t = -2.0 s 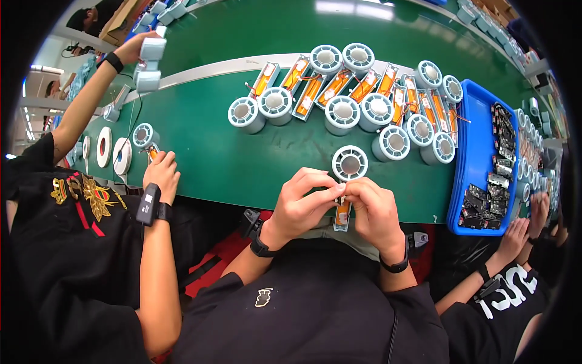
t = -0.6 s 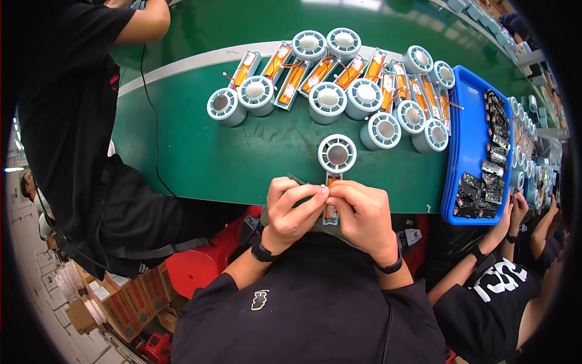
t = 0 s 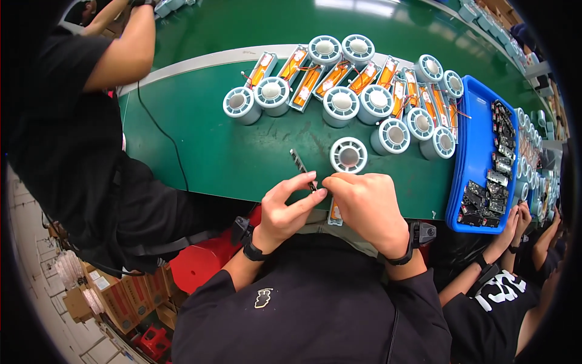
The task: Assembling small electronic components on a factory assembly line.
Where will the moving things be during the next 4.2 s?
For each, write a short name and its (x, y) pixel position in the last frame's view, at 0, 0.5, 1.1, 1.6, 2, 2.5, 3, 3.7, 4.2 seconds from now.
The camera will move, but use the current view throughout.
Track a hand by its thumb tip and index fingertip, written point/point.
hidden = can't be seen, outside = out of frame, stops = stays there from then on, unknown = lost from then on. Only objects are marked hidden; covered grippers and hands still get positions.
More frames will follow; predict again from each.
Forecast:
light blue handheld fan body: (346, 167) (346, 167) (346, 167) (346, 167) (346, 167) (346, 167) (346, 167) (359, 180) (360, 173)
narrow black circuit board: (303, 169) (325, 166) (324, 159) (325, 161) (324, 160) (320, 157) (332, 171) (373, 177) (398, 181)
left hand: (314, 198)/(321, 191) (330, 205)/(342, 193) (333, 194)/(339, 177) (336, 198)/(342, 183) (335, 195)/(340, 182) (334, 190)/(339, 178) (347, 205)/(353, 191) (362, 184)/(370, 176) (375, 190)/(377, 182)
right hand: (337, 195)/(330, 186) (352, 183)/(353, 177) (347, 187)/(346, 177) (352, 190)/(349, 169) (352, 188)/(351, 166) (349, 197)/(363, 151) (361, 200)/(366, 162) (372, 206)/(376, 193) (392, 183)/(392, 173)

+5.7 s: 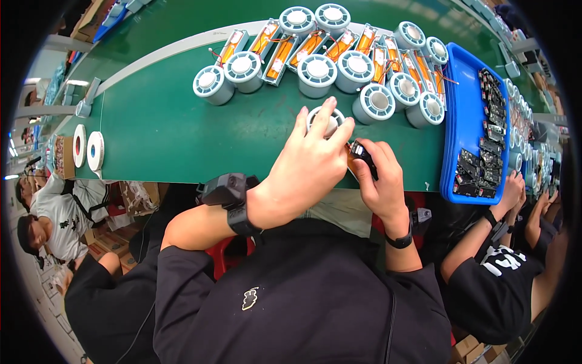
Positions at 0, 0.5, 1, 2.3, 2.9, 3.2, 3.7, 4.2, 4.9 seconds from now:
light blue handheld fan body: (334, 136) (336, 141) (331, 144) outside outside outside hidden hidden hidden
light blue handheld fan body: (216, 75) (216, 75) (216, 75) (183, 107) (313, 135) stops
narrow black circuit board: hidden hidden hidden hidden hidden (354, 176) (265, 165) (296, 161) (291, 162)
left hand: (332, 153)/(334, 144) (326, 158)/(329, 147) (330, 159)/(332, 153) (185, 131)/(187, 109) (292, 143)/(326, 126) (273, 155)/(289, 128) (267, 168)/(274, 145) (298, 171)/(304, 142) (301, 170)/(302, 144)
right hand: (355, 160)/(358, 143) (355, 162)/(358, 139) (361, 169)/(357, 149) (371, 182)/(366, 163) (464, 158)/(468, 150) (357, 191)/(362, 182) (317, 169)/(304, 158) (308, 158)/(305, 148) (314, 156)/(306, 148)

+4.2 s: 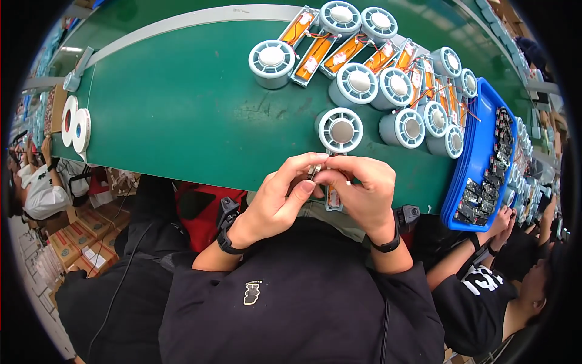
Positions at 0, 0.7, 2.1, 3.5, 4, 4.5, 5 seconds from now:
narrow black circuit board: (311, 173) (307, 173) (309, 188) (320, 174) hidden hidden hidden
left hand: (312, 184)/(322, 154) (315, 183)/(321, 157) (313, 193)/(322, 177) (321, 179)/(331, 164) (324, 176)/(333, 168) (316, 169)/(317, 148) (329, 167)/(331, 149)
right hand: (324, 170)/(324, 161) (330, 170)/(326, 162) (341, 176)/(355, 160) (336, 171)/(334, 167) (330, 181)/(333, 173) (344, 170)/(350, 152) (361, 174)/(353, 166)

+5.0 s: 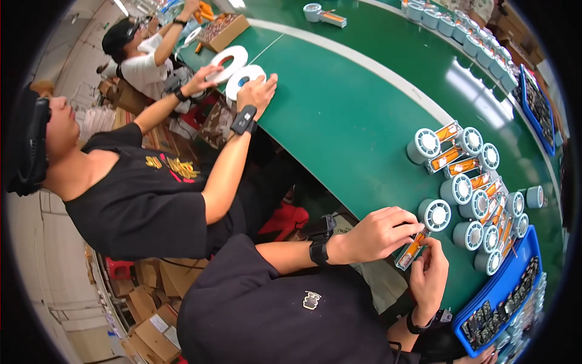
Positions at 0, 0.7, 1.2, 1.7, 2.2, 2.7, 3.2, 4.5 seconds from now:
narrow black circuit board: hidden (393, 228) (393, 228) (393, 228) (393, 226) hidden hidden (412, 202)
left hand: (409, 237)/(420, 223) (343, 244)/(347, 237) (288, 249)/(287, 247) (317, 221)/(314, 217) (395, 242)/(396, 231) (408, 246)/(413, 229) (406, 241)/(413, 220) (406, 246)/(417, 232)
right hand: (422, 256)/(421, 247) (457, 257)/(454, 270) (461, 251)/(455, 259) (438, 244)/(431, 249) (429, 231)/(431, 223) (426, 228)/(422, 231) (417, 232)/(417, 231) (416, 235)/(417, 231)

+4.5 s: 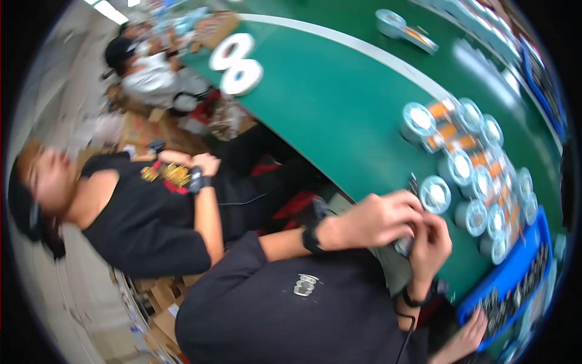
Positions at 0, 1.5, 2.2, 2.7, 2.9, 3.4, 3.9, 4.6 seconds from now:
left hand: (408, 233)/(418, 219) (415, 224)/(416, 219) (416, 221)/(422, 217) (417, 223)/(419, 220) (418, 224)/(419, 221) (419, 224)/(419, 221) (410, 221)/(416, 216) (417, 218)/(417, 217)
right hand: (420, 221)/(421, 217) (428, 223)/(427, 204) (427, 222)/(433, 202) (431, 218)/(431, 213) (430, 221)/(436, 212) (432, 220)/(439, 208) (420, 221)/(429, 207) (430, 214)/(437, 200)

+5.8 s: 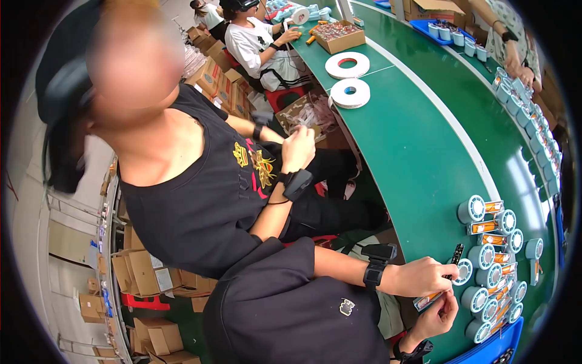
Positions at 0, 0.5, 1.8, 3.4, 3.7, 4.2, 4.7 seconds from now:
narrow black circuit board: (456, 258) hidden hidden (448, 297) stops
left hand: (441, 290)/(441, 288) (442, 294)/(447, 287) (448, 291)/(453, 292) (445, 293)/(447, 287) stops
right hand: (444, 296)/(448, 292) (455, 296)/(457, 294) (445, 305)/(445, 309) (441, 301)/(449, 295) (441, 301)/(448, 294) stops

